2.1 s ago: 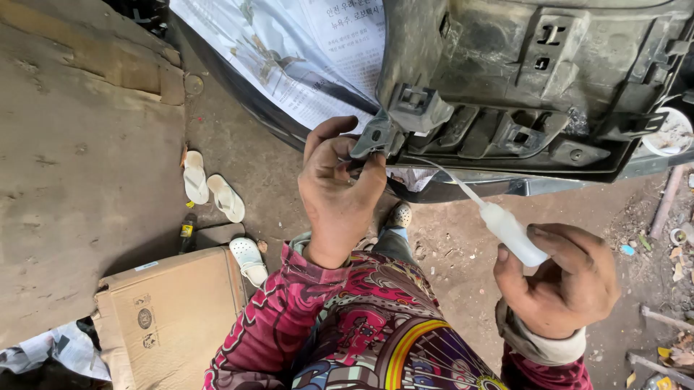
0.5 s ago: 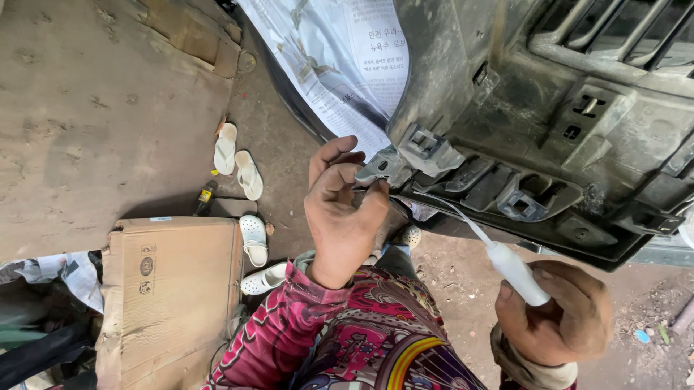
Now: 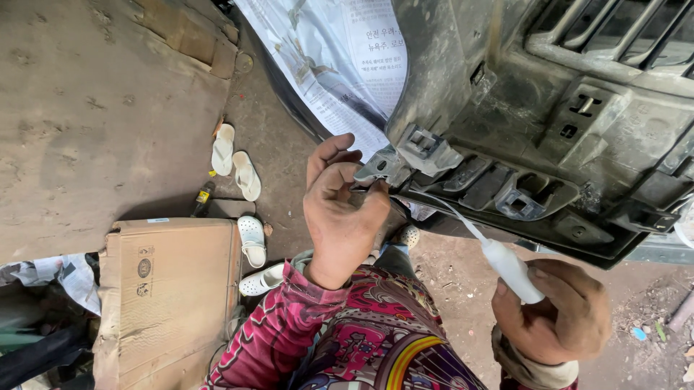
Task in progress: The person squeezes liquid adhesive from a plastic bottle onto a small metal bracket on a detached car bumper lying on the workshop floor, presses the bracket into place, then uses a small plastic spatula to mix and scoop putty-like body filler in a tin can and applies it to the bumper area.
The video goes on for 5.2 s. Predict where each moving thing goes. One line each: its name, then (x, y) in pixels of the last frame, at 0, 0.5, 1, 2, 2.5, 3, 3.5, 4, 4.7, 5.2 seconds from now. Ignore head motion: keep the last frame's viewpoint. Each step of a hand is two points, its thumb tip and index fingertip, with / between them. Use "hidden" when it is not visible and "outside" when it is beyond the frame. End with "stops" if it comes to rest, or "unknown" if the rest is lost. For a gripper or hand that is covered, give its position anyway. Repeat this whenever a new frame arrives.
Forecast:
right hand: (504, 274)/(543, 272) (505, 281)/(534, 280) (504, 279)/(530, 281) (505, 283)/(524, 285) (507, 288)/(529, 287) stops

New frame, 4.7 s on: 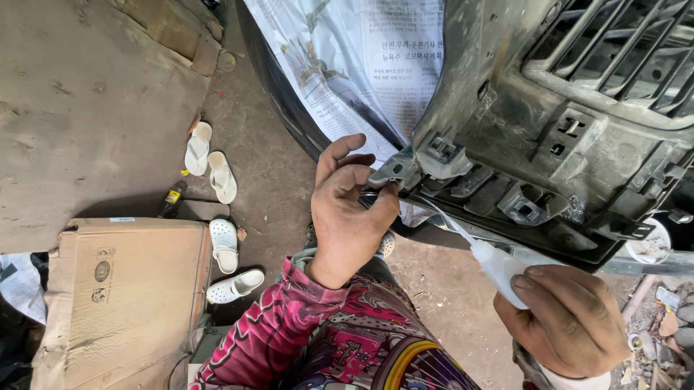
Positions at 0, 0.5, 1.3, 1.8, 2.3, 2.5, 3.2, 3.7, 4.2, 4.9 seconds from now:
small white plastic glue bottle with long nozzle: (499, 270) (502, 269) (504, 273) (506, 274) (540, 288) (563, 290) (674, 262) (669, 253) stops
left hand: (393, 190)/(387, 177) (395, 190)/(389, 177) (396, 190)/(391, 178) (397, 190)/(390, 179) (395, 190)/(388, 181) (395, 192)/(389, 180) (395, 191)/(385, 182) (392, 190)/(382, 187) (393, 190)/(382, 182) (394, 190)/(369, 190)
right hand: (503, 286)/(524, 282) (502, 286)/(523, 282) (504, 293)/(521, 292) (502, 297)/(522, 294) (531, 306)/(539, 309) (548, 297)/(596, 302) (681, 284)/(656, 262) (677, 273)/(645, 256) (667, 276)/(648, 258) (672, 269)/(654, 249)

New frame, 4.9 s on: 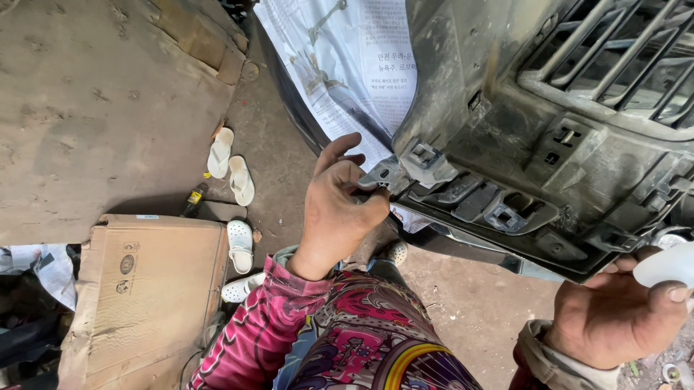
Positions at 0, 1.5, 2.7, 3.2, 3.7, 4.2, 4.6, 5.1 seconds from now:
small white plastic glue bottle with long nozzle: (667, 268) (495, 282) (492, 276) (492, 277) (489, 276) (489, 276) (490, 276) (576, 299)
right hand: (671, 287)/(655, 266) (498, 293)/(521, 291) (498, 289)/(514, 284) (497, 291)/(514, 285) (490, 291)/(508, 288) (491, 291)/(509, 287) (490, 290)/(510, 287) (559, 309)/(607, 311)

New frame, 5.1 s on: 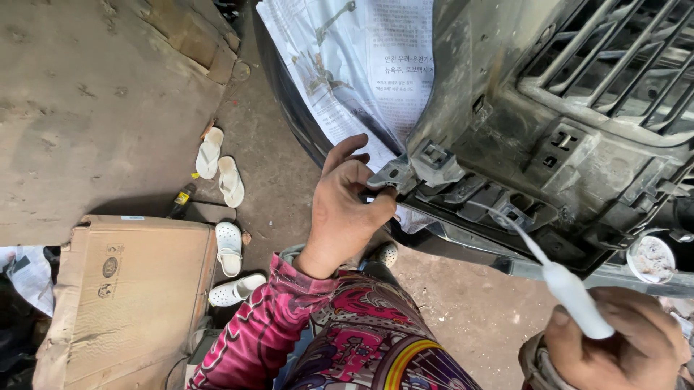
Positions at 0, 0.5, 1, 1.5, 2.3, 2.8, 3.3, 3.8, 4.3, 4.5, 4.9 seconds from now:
small white plastic glue bottle with long nozzle: (575, 298) (596, 304) (576, 302) (570, 296) (541, 313) (462, 356) (381, 358) (305, 285) (288, 212) (286, 193) (266, 209)
left hand: (389, 195)/(373, 191) (387, 195)/(374, 191) (386, 195)/(368, 190) (383, 193)/(363, 158) (343, 196)/(346, 182) (360, 262)/(355, 245) (290, 300)/(289, 287) (268, 178)/(278, 172) (276, 197)/(298, 194) (271, 176)/(296, 183) (267, 156)/(292, 179)
right hand: (558, 308)/(604, 309) (575, 317)/(624, 323) (559, 314)/(598, 316) (556, 305)/(600, 301) (534, 334)/(551, 328) (452, 381)/(467, 368) (367, 386)/(378, 374) (281, 296)/(300, 300) (265, 222)/(283, 240) (261, 223)/(288, 217) (244, 205)/(258, 230)

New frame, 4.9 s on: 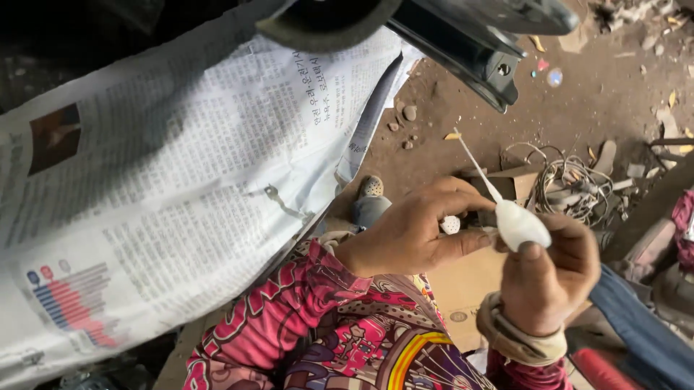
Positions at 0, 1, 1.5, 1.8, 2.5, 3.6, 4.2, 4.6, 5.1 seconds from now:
small white plastic glue bottle with long nozzle: (520, 225) (570, 180) (569, 179) (569, 178) (573, 178) (573, 196) (551, 183) (547, 176) (554, 179)
left hand: (484, 244)/(493, 209) (441, 246)/(441, 226) (441, 250)/(443, 230) (441, 250)/(442, 231) (439, 250)/(439, 229) (439, 251)/(438, 230) (436, 251)/(435, 235) stops
right hand: (540, 249)/(544, 226) (583, 189)/(604, 183) (582, 188)/(601, 182) (581, 186)/(601, 181) (586, 188)/(602, 181) (591, 208)/(611, 189) (565, 198)/(578, 189) (559, 190)/(576, 180) (566, 191)/(581, 182)

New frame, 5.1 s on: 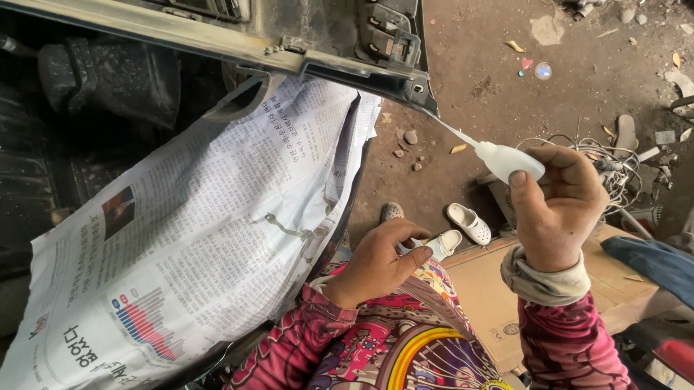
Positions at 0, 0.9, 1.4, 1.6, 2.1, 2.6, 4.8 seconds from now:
small white plastic glue bottle with long nozzle: (507, 163) (506, 154) (547, 77) (525, 67) outside outside (269, 6)
left hand: (428, 251)/(426, 237) (492, 171)/(477, 152) (562, 78)/(538, 65) (540, 67)/(512, 67) (460, 76)/(442, 72) unknown
right hand: (520, 169)/(531, 159) (509, 169)/(504, 150) (547, 105)/(537, 83) (528, 90)/(524, 64) (460, 6)/outside outside outside

